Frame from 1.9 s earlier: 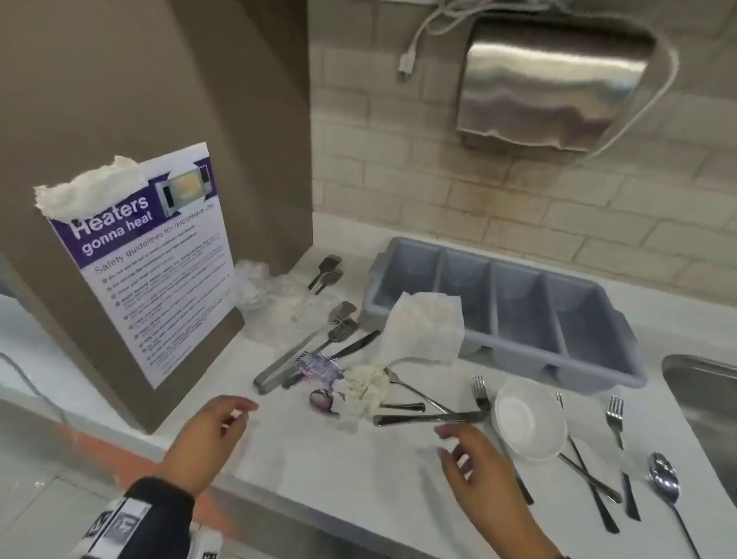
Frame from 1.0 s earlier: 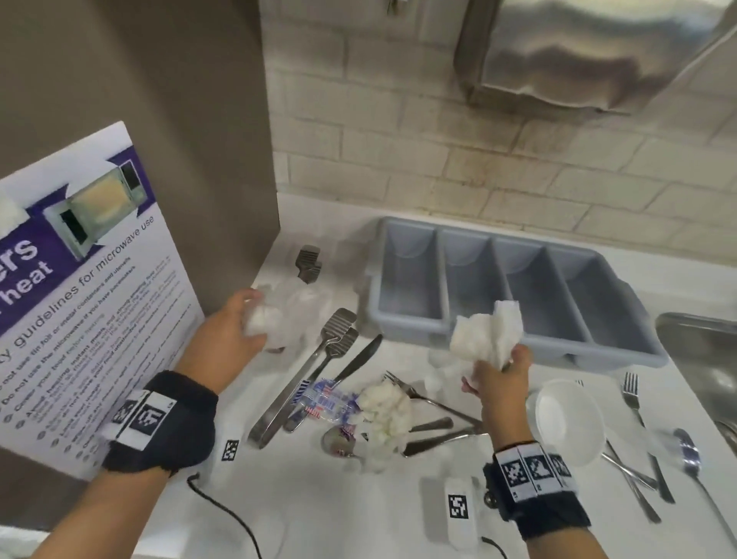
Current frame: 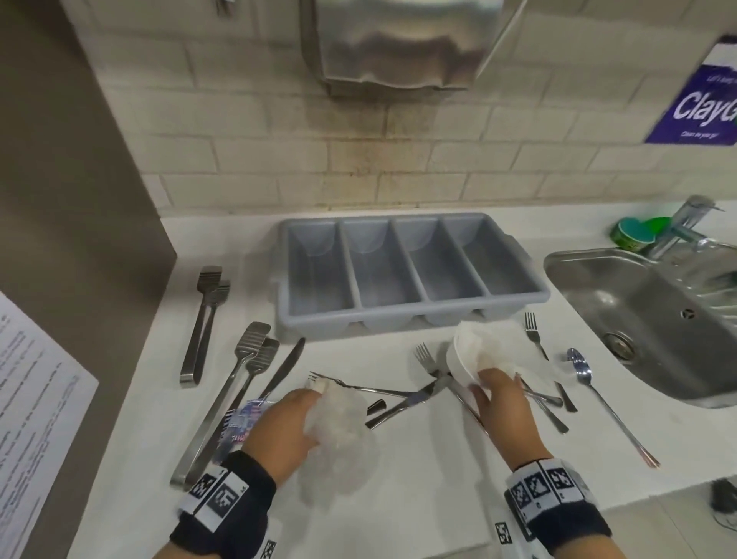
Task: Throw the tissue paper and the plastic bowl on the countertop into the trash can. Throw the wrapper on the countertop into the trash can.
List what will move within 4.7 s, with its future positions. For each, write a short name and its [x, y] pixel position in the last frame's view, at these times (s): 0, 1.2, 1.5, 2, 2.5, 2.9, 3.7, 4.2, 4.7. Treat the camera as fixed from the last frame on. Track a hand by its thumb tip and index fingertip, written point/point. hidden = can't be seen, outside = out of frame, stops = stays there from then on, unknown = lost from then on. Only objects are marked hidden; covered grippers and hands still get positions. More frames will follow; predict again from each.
crumpled translucent plastic sheet: [340, 446] outside outside outside outside hidden hidden hidden hidden
white tissue sheet: [509, 353] outside outside hidden hidden hidden hidden hidden hidden
crumpled tissue wad: [330, 400] outside outside outside hidden hidden hidden hidden hidden
white plastic bowl: [474, 355] outside outside outside outside stops
purple printed wrapper: [245, 422] [245, 422] [245, 422] [245, 422] [245, 422] [245, 422] [285, 411] [278, 391] [489, 468]
clear plastic wrapper: [549, 377] [549, 377] [549, 377] [549, 377] [549, 377] [549, 377] [549, 377] [514, 345] [684, 397]
left hand: [317, 432]/[332, 397] outside outside unknown
right hand: [474, 389]/[474, 388] outside outside unknown

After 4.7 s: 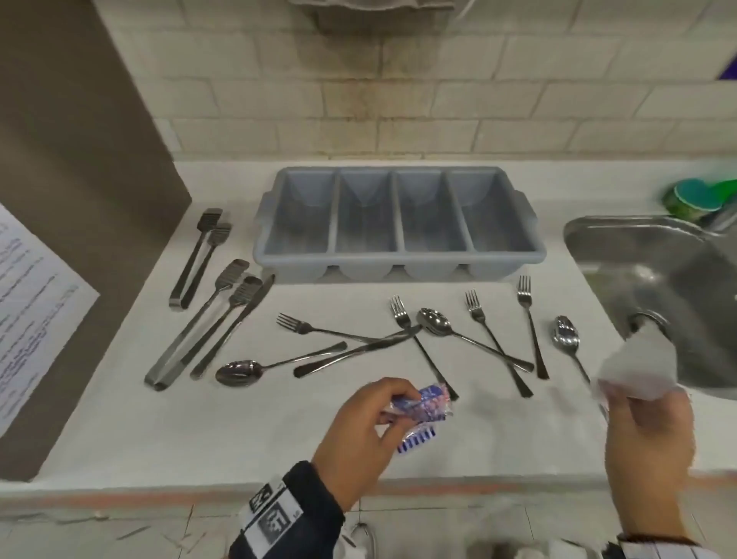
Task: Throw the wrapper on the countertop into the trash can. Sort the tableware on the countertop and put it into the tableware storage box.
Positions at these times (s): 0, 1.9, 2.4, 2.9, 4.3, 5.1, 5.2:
clear plastic wrapper: [640, 365] outside hidden hidden hidden hidden hidden
steel table knife: [358, 352] [358, 352] [358, 352] [358, 352] [349, 188] [365, 233] [365, 233]
steel spoon: [470, 339] [470, 339] [470, 339] [470, 339] [422, 227] stops
steel fork: [497, 342] [497, 342] [497, 342] [497, 342] [497, 342] [473, 312] [494, 266]

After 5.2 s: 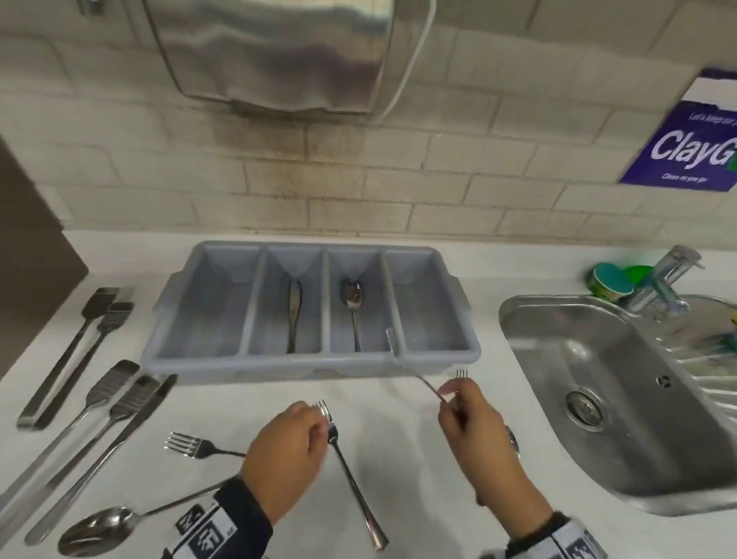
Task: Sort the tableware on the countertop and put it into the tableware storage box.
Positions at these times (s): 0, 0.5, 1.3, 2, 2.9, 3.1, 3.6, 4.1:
steel spoon: [150, 512] [150, 512] [150, 512] [150, 512] [154, 515] [150, 525] [154, 506] [226, 431]
steel fork: [421, 377] [405, 316] [407, 312] [408, 309] [408, 309] [408, 309] [408, 309] hidden
steel fork: [351, 476] [325, 456] [412, 303] [408, 309] [408, 309] [408, 309] [408, 309] hidden
steel fork: [463, 378] [463, 378] [462, 419] [421, 333] [391, 318] [391, 318] [391, 318] hidden
steel fork: [225, 452] [225, 452] [225, 452] [225, 452] [207, 462] [206, 463] [272, 350] [402, 310]
left hand: [324, 424]/[326, 437] [339, 489]/[335, 474] [424, 323]/[421, 314] [271, 397]/[295, 382] [190, 528]/[205, 476] [180, 544]/[202, 506] [123, 554]/[138, 524] [192, 478]/[219, 448]
right hand: [444, 409]/[435, 400] [409, 328]/[407, 326] [471, 535]/[465, 491] [442, 365]/[429, 349] [242, 455]/[249, 447] [241, 451]/[245, 454] [307, 360]/[301, 356] [409, 322]/[405, 318]

